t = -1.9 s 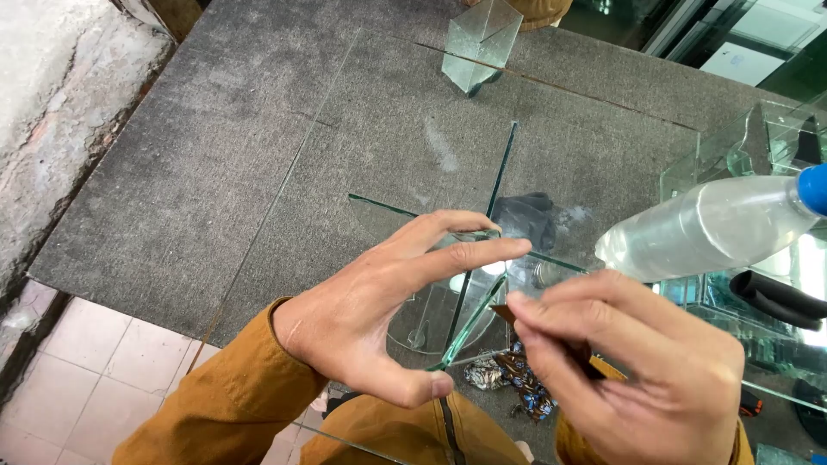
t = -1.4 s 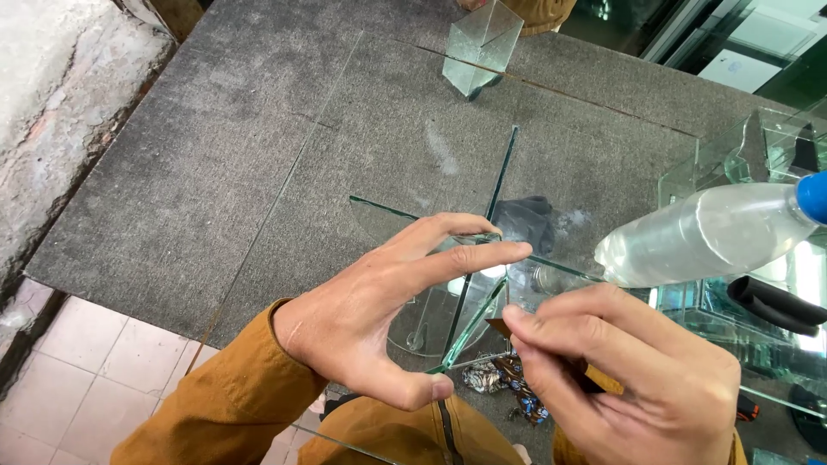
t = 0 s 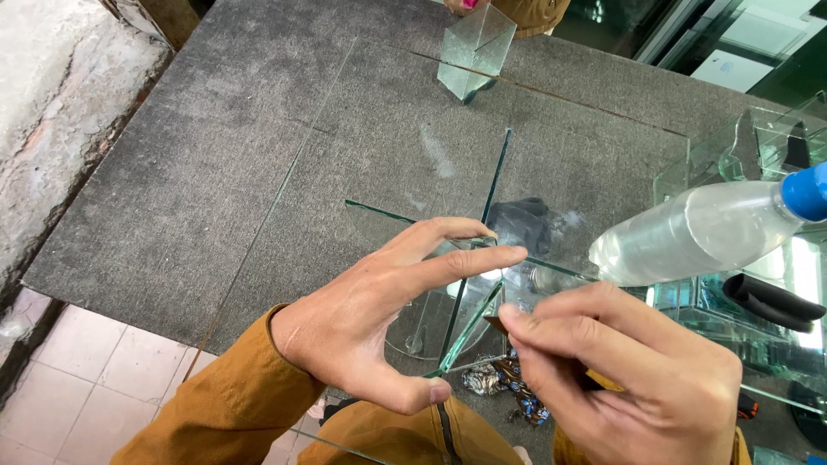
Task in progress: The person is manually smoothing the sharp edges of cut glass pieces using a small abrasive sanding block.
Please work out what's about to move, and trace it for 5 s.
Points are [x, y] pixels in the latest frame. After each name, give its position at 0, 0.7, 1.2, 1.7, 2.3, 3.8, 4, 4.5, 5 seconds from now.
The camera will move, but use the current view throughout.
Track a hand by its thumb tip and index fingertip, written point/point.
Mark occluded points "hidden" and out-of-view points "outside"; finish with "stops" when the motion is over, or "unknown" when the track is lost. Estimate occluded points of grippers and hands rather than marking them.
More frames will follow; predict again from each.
right hand: [507, 327]/[511, 326] [515, 312]/[511, 301] [512, 313]/[510, 296] [502, 323]/[501, 313] [504, 324]/[502, 310] [508, 318]/[505, 306] [512, 314]/[509, 304] [509, 319]/[504, 304] [499, 324]/[501, 317]

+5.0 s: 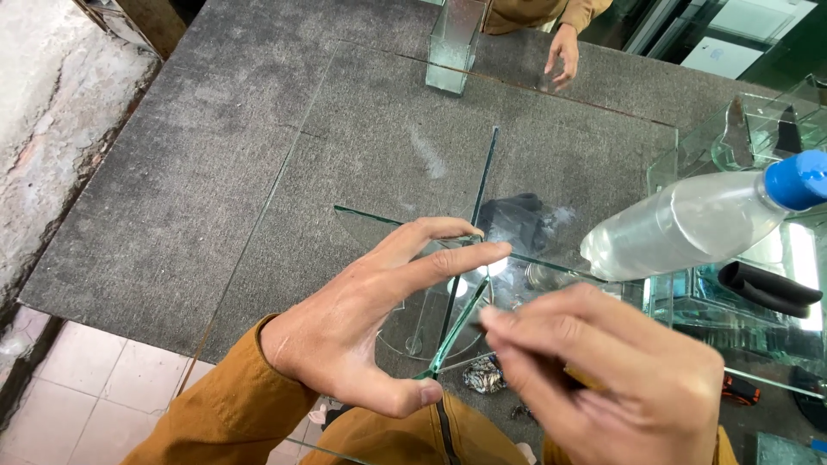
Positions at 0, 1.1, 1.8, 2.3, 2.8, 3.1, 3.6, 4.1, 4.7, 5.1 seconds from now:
small flat brown abrasive tool: [482, 328] [480, 331] [492, 313] [486, 325] [485, 314] [487, 323] [484, 325] [491, 313] [498, 315] [485, 314]
right hand: [484, 327]/[485, 320] [485, 328]/[482, 319] [500, 310]/[503, 302] [486, 327]/[492, 329] [488, 318]/[495, 323] [492, 322]/[497, 329] [485, 326]/[495, 327] [497, 313]/[504, 319] [510, 318]/[515, 310] [493, 309]/[502, 317]

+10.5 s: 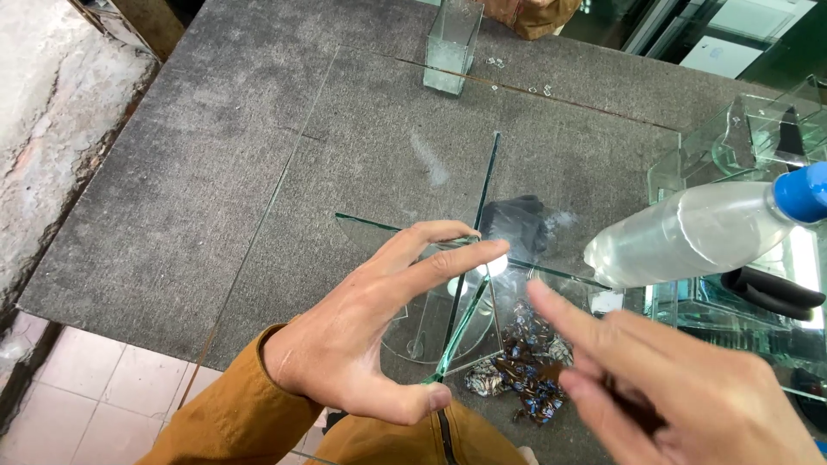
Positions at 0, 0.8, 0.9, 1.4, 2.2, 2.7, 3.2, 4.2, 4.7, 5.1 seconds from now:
small flat brown abrasive tool: [618, 395] [476, 356] [480, 328] [480, 325] [479, 340] [480, 334] [480, 347] [487, 418] [509, 348] [491, 342]
left hand: [443, 397]/[497, 248] [444, 393]/[491, 243] [442, 394]/[491, 243] [446, 397]/[488, 247] [442, 395]/[492, 246] [443, 393]/[490, 244] [448, 394]/[491, 245] [446, 395]/[496, 250] [448, 416]/[503, 262] [443, 413]/[506, 261]
right hand: [571, 371]/[538, 276] [481, 356]/[475, 335] [489, 333]/[482, 313] [492, 332]/[480, 313] [485, 343]/[478, 323] [487, 341]/[478, 314] [484, 350]/[474, 324] [511, 442]/[446, 363] [515, 349]/[518, 329] [501, 342]/[503, 332]

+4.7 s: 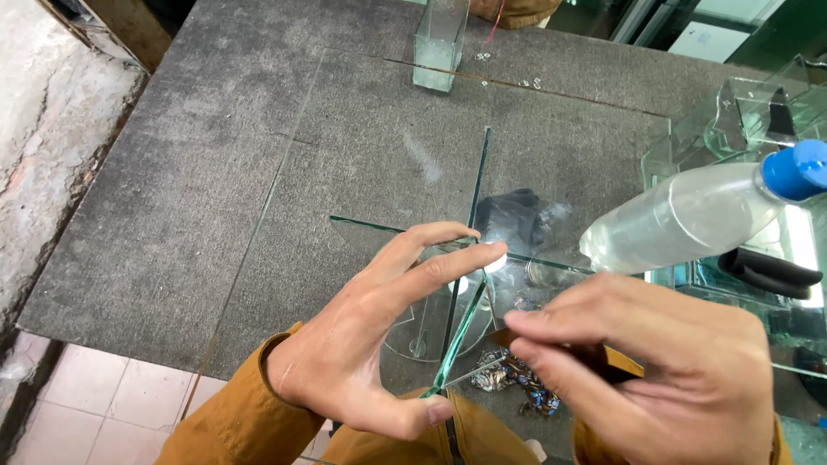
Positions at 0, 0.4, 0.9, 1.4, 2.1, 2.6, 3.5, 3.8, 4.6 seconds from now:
angular clear glass piece with joined panels: [457, 316] [460, 315] [460, 313] [461, 314] [461, 313] [467, 312] [447, 305] [457, 303] [450, 291]
small flat brown abrasive tool: [504, 338] [486, 334] [486, 326] [485, 334] [489, 324] [486, 333] [540, 386] [573, 334] [478, 341]
left hand: [447, 410]/[495, 253] [442, 406]/[497, 252] [443, 405]/[497, 252] [447, 405]/[498, 251] [446, 402]/[497, 251] [454, 404]/[501, 251] [456, 340]/[409, 276] [467, 337]/[428, 337] [435, 287]/[435, 342]
right hand: [510, 340]/[512, 319] [497, 333]/[498, 323] [504, 324]/[499, 311] [493, 330]/[495, 318] [503, 323]/[499, 307] [492, 332]/[492, 315] [561, 370]/[447, 303] [593, 333]/[548, 240] [489, 341]/[488, 351]

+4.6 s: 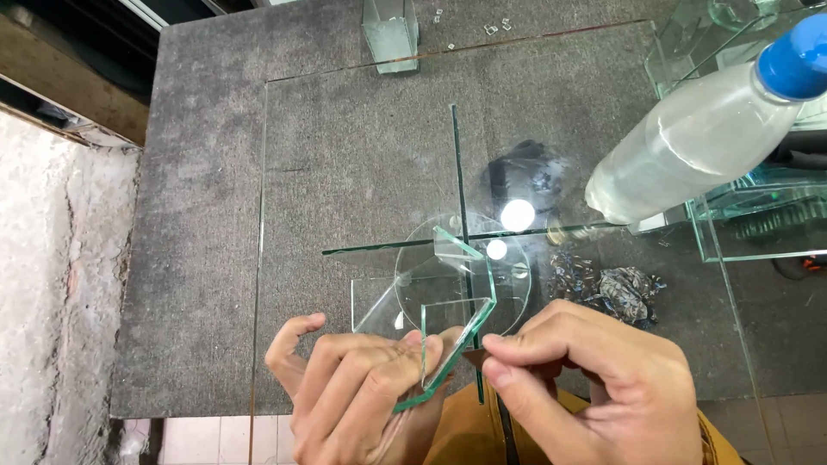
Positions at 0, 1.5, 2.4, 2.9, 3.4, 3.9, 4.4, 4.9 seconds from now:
small flat brown abrasive tool: [478, 359] [485, 344] [492, 344] [497, 341] [496, 339] [501, 336] [499, 339] [492, 349]
left hand: [416, 317]/[431, 376] [416, 313]/[429, 378] [431, 312]/[439, 362] [427, 307]/[427, 370] [409, 318]/[422, 366] stops
right hand: [490, 356]/[491, 368] [496, 340]/[497, 352] [502, 340]/[501, 347] [503, 337]/[504, 348] [506, 336]/[509, 344] [510, 338]/[506, 340] [508, 341]/[498, 353] [500, 342]/[505, 358]

